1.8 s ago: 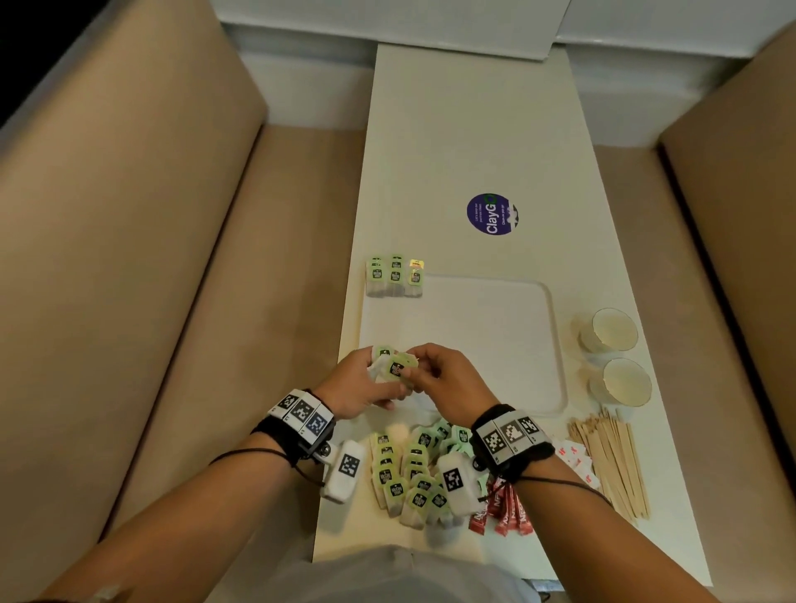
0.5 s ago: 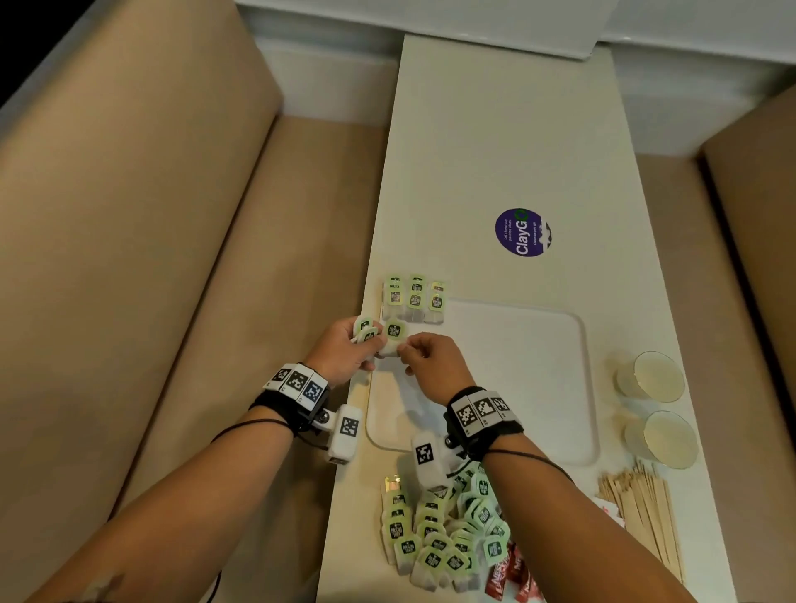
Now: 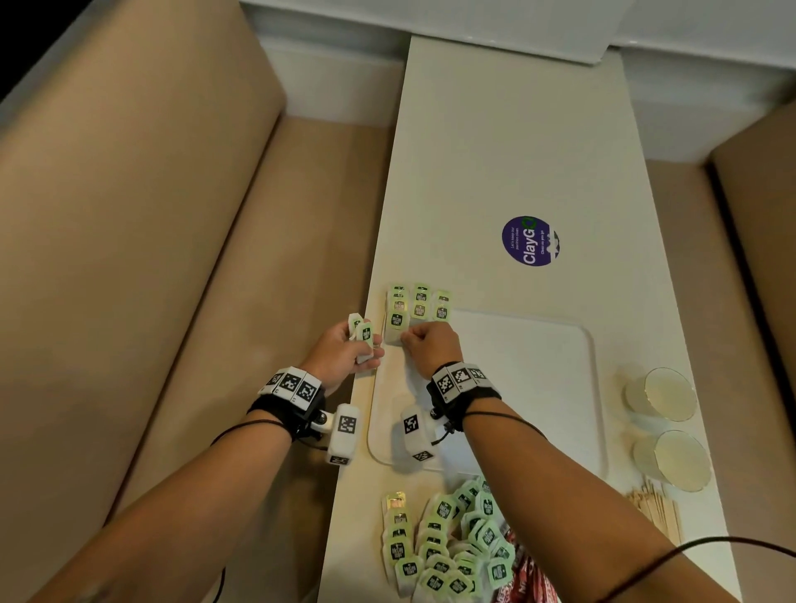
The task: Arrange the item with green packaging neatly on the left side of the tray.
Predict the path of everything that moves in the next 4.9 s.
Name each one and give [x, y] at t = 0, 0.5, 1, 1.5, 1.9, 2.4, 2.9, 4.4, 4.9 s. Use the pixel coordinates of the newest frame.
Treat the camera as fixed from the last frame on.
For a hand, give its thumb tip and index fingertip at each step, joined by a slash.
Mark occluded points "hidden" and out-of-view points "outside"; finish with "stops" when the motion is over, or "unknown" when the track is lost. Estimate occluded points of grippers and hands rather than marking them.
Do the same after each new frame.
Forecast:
green tea bag packet: [366, 336] [373, 338] [387, 337] [423, 326] [421, 321] stops
green tea bag packet: hidden hidden hidden hidden hidden [415, 333] [433, 334] [442, 324] [442, 323]
green tea bag packet: [356, 324] [356, 325] [365, 320] [373, 320] [381, 317] [400, 329] [406, 329] [420, 320] [422, 339]
left hand: [369, 352]/[372, 328] [374, 343]/[380, 331] [391, 342]/[391, 330] [389, 340]/[388, 329] [391, 339]/[390, 332] [418, 349]/[417, 342] [431, 354]/[419, 337] [427, 330]/[412, 327] [419, 352]/[426, 346]
right hand: [406, 336]/[406, 352] [403, 326]/[410, 339] [392, 348]/[390, 356] [426, 341]/[426, 356] [424, 340]/[434, 359] [417, 340]/[421, 327] [439, 331]/[444, 341] [439, 329]/[451, 347] [431, 334]/[430, 335]

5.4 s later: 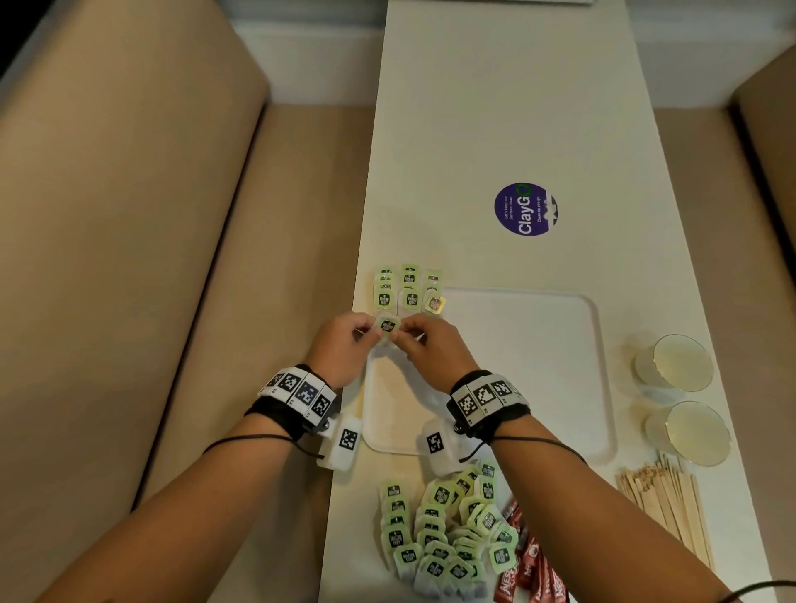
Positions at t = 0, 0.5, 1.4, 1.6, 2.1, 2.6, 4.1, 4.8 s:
green tea bag packet: hidden hidden hidden hidden hidden hidden [440, 548] [404, 535]
green tea bag packet: hidden hidden hidden hidden hidden hidden [407, 477] [384, 487]
left hand: [379, 329]/[380, 340] [379, 329]/[374, 335] [384, 352]/[370, 348] [394, 402]/[385, 393] [433, 499]/[430, 468] [444, 505]/[440, 492] [411, 458]/[413, 478] [391, 461]/[408, 470]
right hand: [394, 331]/[396, 336] [391, 334]/[390, 347] [416, 352]/[418, 366] [437, 396]/[436, 402] [470, 494]/[465, 493] [483, 517]/[479, 513] [440, 506]/[433, 506] [407, 506]/[398, 504]

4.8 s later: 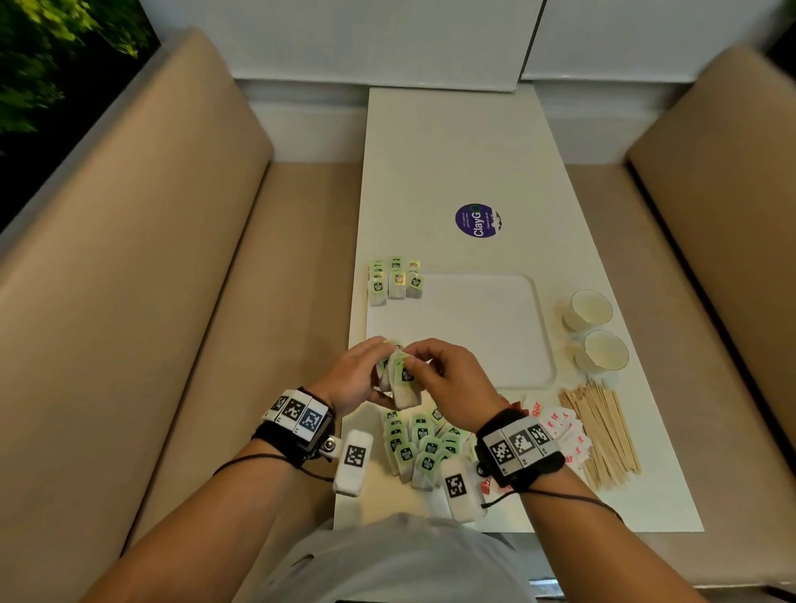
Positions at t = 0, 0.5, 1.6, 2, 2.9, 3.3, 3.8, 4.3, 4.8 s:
green tea bag packet: [405, 377] [404, 363] [410, 294] [398, 286] [396, 280] stops
green tea bag packet: hidden hidden [372, 317] [370, 307] [376, 296] [382, 300] [402, 293] [415, 286] [415, 282]
green tea bag packet: [389, 366] [384, 354] [364, 315] [361, 305] [368, 293] [369, 297] [377, 295] [386, 300] [388, 301]
left hand: [394, 344]/[405, 355] [398, 369]/[400, 349] [380, 323]/[379, 315] [375, 315]/[375, 305] [383, 303]/[381, 289] [383, 308]/[377, 285] [386, 297]/[388, 291] [396, 307]/[402, 301] [399, 306]/[404, 302]
right hand: [406, 358]/[401, 359] [408, 358]/[410, 347] [413, 307]/[417, 321] [405, 303]/[409, 316] [401, 296]/[402, 311] [395, 308]/[390, 318] [409, 306]/[408, 313] [420, 301]/[420, 313] [420, 296]/[429, 299]

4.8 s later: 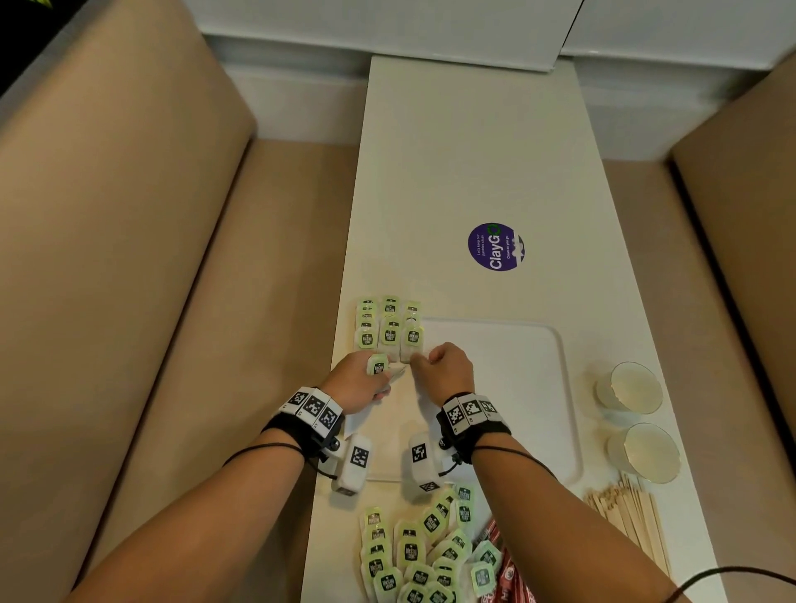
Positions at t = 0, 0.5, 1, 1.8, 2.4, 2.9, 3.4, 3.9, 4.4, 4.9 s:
green tea bag packet: hidden [394, 371] [376, 365] [367, 354] [366, 348] stops
green tea bag packet: hidden hidden hidden hidden [354, 368] [384, 355] stops
green tea bag packet: [377, 366] [365, 369] [343, 370] [327, 361] [336, 362] [345, 360] [347, 362] [368, 364] [379, 366] [390, 361]
left hand: [390, 374]/[397, 367] [383, 389]/[388, 361] [364, 375]/[364, 374] [339, 382]/[328, 346] [357, 383]/[359, 370] [362, 372]/[362, 365] [350, 378]/[360, 365] [369, 383]/[369, 356] [383, 386]/[382, 372] [379, 368]/[379, 377]
right hand: [418, 355]/[429, 361] [396, 378]/[396, 376] [375, 382]/[380, 386] [367, 374]/[372, 393] [373, 372]/[368, 384] [392, 368]/[389, 374] [396, 370]/[392, 392] [385, 357]/[380, 382] [390, 366]/[387, 376] [394, 376]/[395, 383]

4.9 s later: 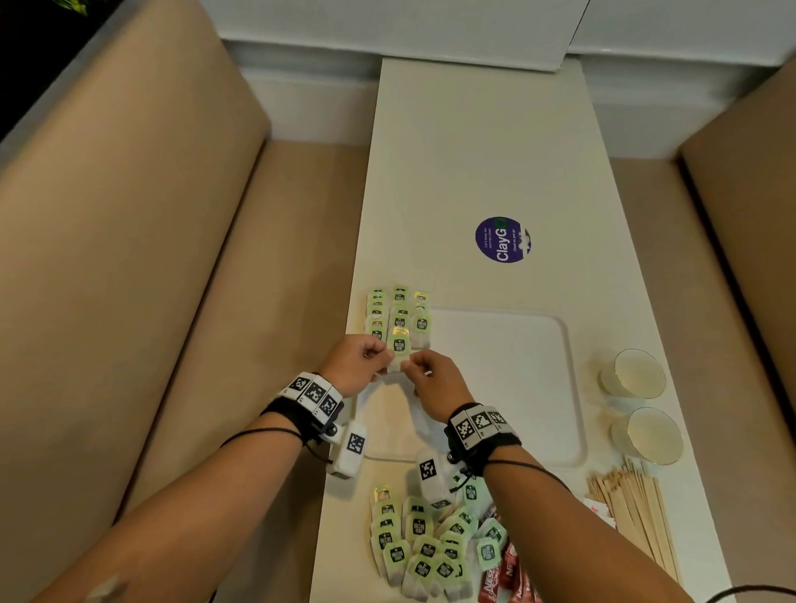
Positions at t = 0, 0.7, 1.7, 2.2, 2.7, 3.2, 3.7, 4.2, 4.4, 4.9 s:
green tea bag packet: [399, 347] [420, 340] stops
left hand: [390, 353]/[390, 361] [399, 354]/[405, 333] [377, 336]/[372, 332] [385, 361]/[377, 324] [383, 361]/[373, 326] [378, 408]/[369, 375] [382, 521]/[379, 476] [388, 535]/[392, 484] [387, 535]/[397, 481] [385, 534]/[403, 495]
right hand: [404, 360]/[405, 367] [424, 355]/[432, 353] [413, 350]/[423, 335] [410, 354]/[416, 324] [408, 357]/[422, 317] [440, 406]/[447, 364] [416, 518]/[413, 478] [421, 533]/[420, 505] [420, 531]/[421, 511] [428, 528]/[426, 517]

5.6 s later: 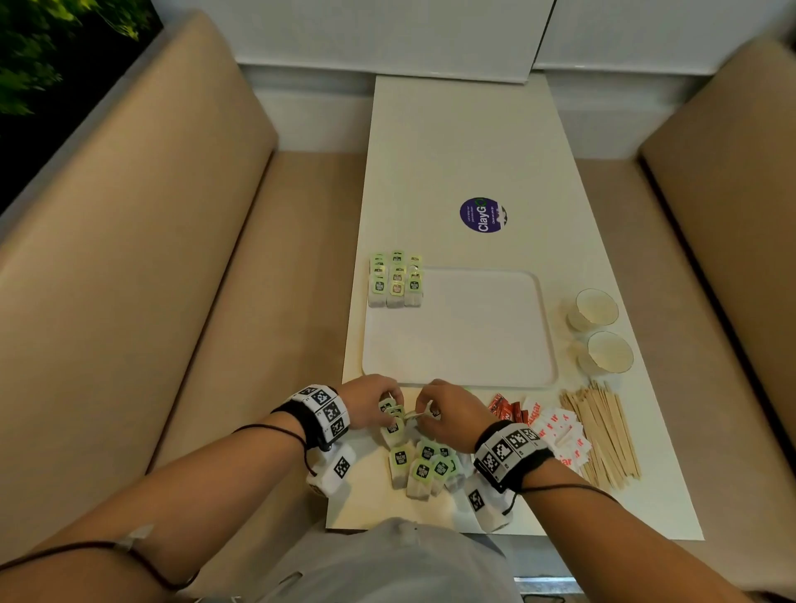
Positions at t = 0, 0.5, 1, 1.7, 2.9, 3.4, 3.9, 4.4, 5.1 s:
green tea bag packet: [423, 413] [408, 398] [398, 388] [392, 355] [385, 293] [375, 292] stops
green tea bag packet: hidden hidden hidden hidden [354, 315] [353, 314] [365, 312] [387, 307] [397, 295]
bunch of green tea bag packets: [392, 418] [392, 398] [382, 374] [378, 354] [341, 312] [336, 313] [345, 313] [362, 309] [363, 307]
left hand: [397, 423]/[400, 406] [400, 401]/[392, 403] [401, 357]/[395, 378] [397, 368]/[398, 356] [362, 328]/[356, 314] [352, 322]/[351, 317] [364, 317]/[362, 318] [381, 312]/[378, 309] [367, 328]/[374, 302]
right hand: [419, 416]/[418, 413] [416, 407]/[415, 408] [403, 383]/[402, 383] [401, 350]/[397, 346] [394, 310]/[407, 322] [383, 307]/[385, 324] [381, 312]/[386, 333] [391, 318]/[394, 334] [399, 308]/[411, 323]

